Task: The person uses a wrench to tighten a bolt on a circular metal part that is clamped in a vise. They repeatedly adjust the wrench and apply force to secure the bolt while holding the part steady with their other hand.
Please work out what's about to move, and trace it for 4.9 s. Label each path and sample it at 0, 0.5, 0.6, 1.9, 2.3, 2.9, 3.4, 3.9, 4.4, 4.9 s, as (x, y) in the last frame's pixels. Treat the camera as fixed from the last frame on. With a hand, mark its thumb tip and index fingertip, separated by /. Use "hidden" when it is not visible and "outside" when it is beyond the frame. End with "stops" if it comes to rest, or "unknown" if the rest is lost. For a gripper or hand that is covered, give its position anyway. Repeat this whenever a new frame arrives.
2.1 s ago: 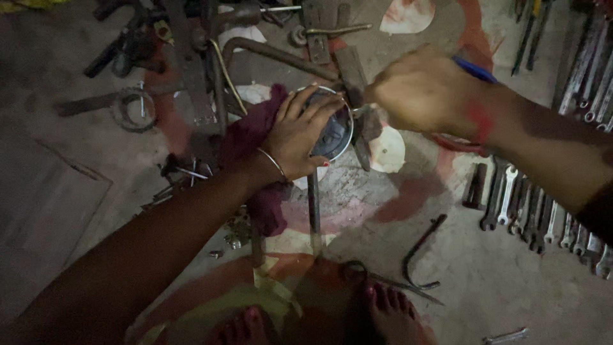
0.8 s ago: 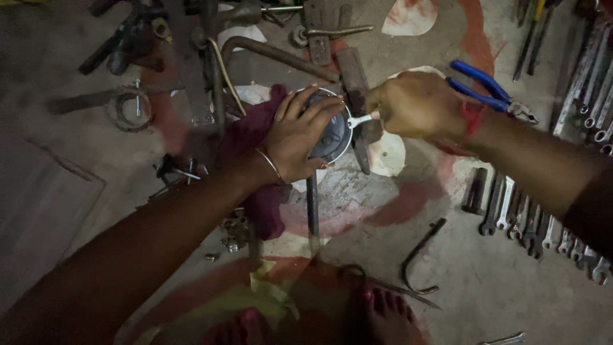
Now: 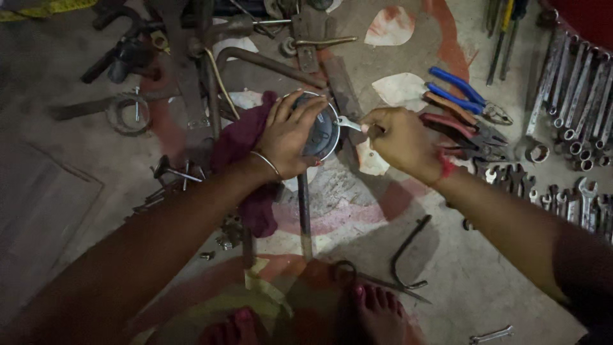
small silver open-end wrench: (360, 127) (357, 127) (356, 127) (357, 127) (344, 116) (359, 128) (344, 117) (364, 128) (357, 119) (362, 124)

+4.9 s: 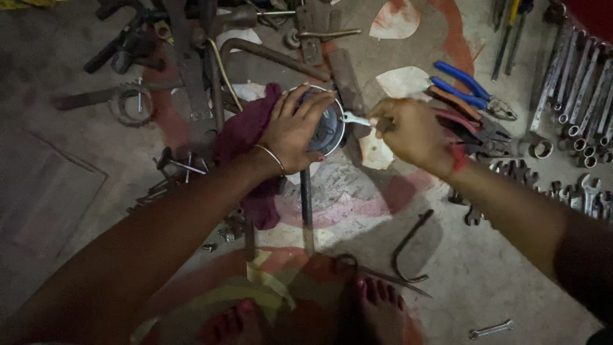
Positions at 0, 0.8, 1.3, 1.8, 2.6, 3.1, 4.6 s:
small silver open-end wrench: (365, 121) (369, 83) (342, 117) hidden hidden hidden hidden
right hand: (375, 125)/(371, 119) (397, 95)/(388, 86) (343, 122)/(344, 116) (345, 126)/(345, 120) (347, 127)/(349, 118) (344, 123)/(346, 117) (344, 123)/(344, 115)

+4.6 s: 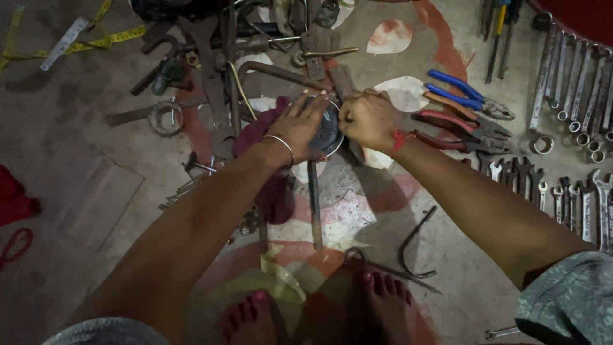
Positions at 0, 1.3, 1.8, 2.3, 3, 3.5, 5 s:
left hand: (322, 161)/(325, 97) (320, 161)/(325, 97) (319, 161)/(325, 97) (321, 161)/(326, 95) (310, 150)/(313, 102) (309, 148)/(310, 110) (313, 153)/(309, 115)

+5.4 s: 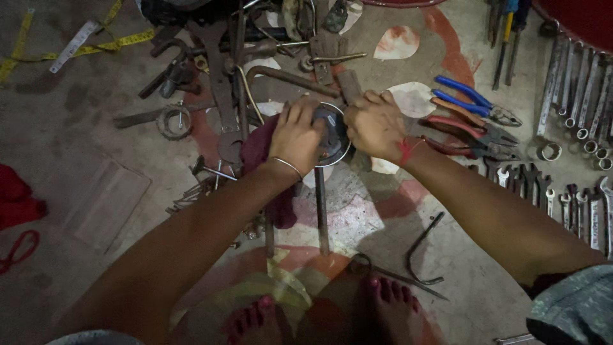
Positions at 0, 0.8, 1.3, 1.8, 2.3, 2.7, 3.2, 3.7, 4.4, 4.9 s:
small silver open-end wrench: hidden (382, 130) (380, 122) (390, 131) (393, 138) (371, 144) (366, 136) stops
left hand: (319, 155)/(323, 122) (321, 157)/(327, 125) (317, 155)/(326, 112) (326, 145)/(314, 118) (320, 147)/(324, 127) (325, 147)/(324, 126) (321, 145)/(319, 141) (341, 156)/(332, 123) (339, 164)/(338, 121) (350, 160)/(328, 121)
right hand: (353, 133)/(352, 125) (372, 139)/(370, 131) (376, 139)/(378, 136) (398, 146)/(403, 141) (399, 152)/(399, 149) (378, 147)/(372, 143) (375, 141)/(374, 135) (381, 138)/(375, 136) (389, 140)/(377, 129) (380, 135)/(375, 134)

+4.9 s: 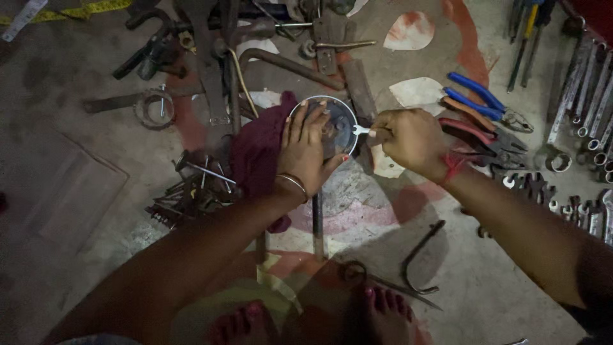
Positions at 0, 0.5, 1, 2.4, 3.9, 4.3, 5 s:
right hand: (380, 132)/(374, 131) (377, 128)/(380, 124) (389, 129)/(377, 124) (376, 319)/(374, 299) (381, 133)/(380, 126) (390, 128)/(381, 116) (391, 132)/(379, 127)

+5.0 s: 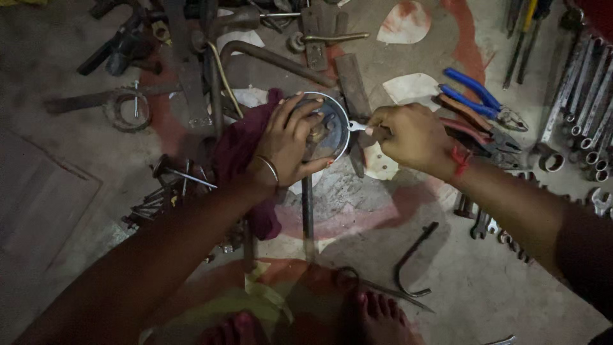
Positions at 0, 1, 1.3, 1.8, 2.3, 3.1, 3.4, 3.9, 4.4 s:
small silver open-end wrench: (366, 128) (355, 125) (357, 122) (350, 119) (365, 129) (361, 132) (360, 132) (352, 123) (371, 118)
right hand: (383, 134)/(371, 128) (367, 125)/(384, 109) (375, 113)/(386, 105) (360, 102)/(359, 94) (385, 130)/(376, 126) (363, 143)/(380, 136) (363, 135)/(375, 134) (363, 114)/(370, 104) (393, 118)/(387, 118)

